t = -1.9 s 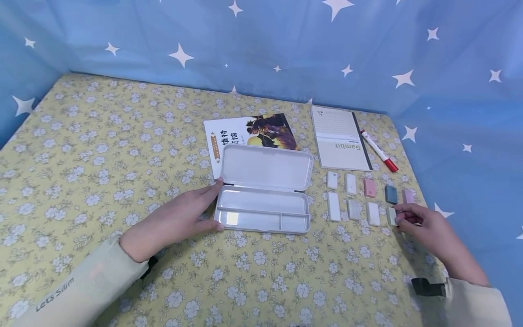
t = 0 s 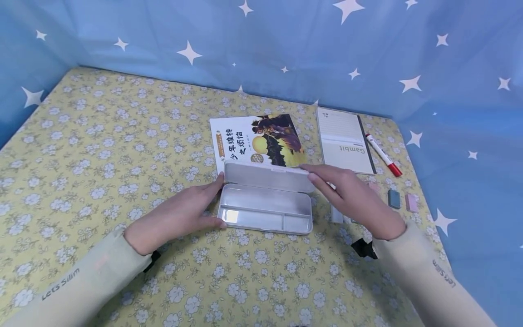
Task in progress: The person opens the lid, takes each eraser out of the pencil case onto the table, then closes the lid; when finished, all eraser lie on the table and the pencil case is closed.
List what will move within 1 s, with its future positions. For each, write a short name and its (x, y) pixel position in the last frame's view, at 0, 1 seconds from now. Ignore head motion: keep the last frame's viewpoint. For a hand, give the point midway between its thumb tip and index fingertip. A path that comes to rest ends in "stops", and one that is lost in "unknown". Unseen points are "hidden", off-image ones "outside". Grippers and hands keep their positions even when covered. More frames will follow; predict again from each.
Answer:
right hand: (309, 175) (294, 211)

